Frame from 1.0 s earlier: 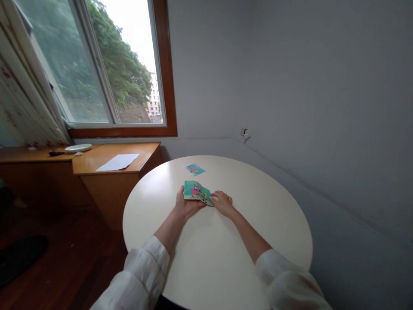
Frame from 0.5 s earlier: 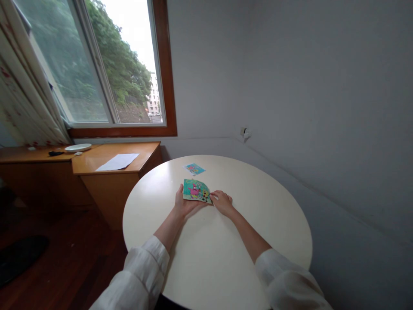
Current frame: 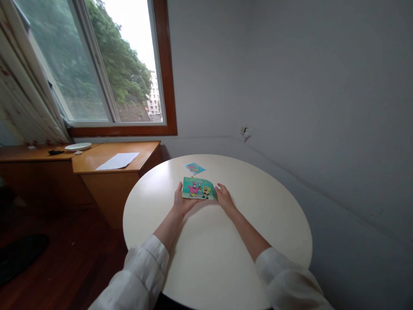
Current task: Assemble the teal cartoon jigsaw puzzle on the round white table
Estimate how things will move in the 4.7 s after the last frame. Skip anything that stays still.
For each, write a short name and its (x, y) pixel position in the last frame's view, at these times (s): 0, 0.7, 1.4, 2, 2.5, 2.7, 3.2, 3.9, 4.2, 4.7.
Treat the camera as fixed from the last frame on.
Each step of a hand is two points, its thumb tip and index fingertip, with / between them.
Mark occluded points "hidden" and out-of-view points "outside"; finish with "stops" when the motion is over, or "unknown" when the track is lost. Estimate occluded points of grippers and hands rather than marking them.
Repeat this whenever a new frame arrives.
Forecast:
teal cartoon jigsaw puzzle: (199, 189) (202, 192) (205, 194) stops
left hand: (183, 181)/(198, 179) (192, 183)/(199, 181) (196, 192)/(200, 187) (196, 193)/(200, 187) (195, 188)/(201, 188) stops
right hand: (215, 187)/(214, 183) (214, 192)/(210, 190) (215, 192)/(211, 190) (216, 190)/(210, 190) (216, 190)/(211, 189) stops

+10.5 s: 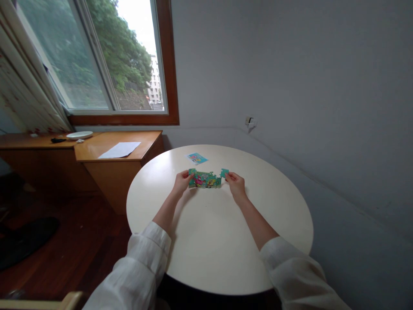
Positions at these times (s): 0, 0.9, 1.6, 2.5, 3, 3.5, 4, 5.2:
small teal puzzle piece: (225, 173) (234, 174) (234, 177) (229, 174) (233, 175) (233, 175) (231, 174) (236, 179)
right hand: (224, 173)/(224, 174) (230, 171)/(232, 173) (229, 173)/(235, 170) (227, 173)/(228, 172) (230, 174)/(235, 173) (229, 173)/(231, 174) (230, 174)/(231, 174) (228, 177)/(233, 177)

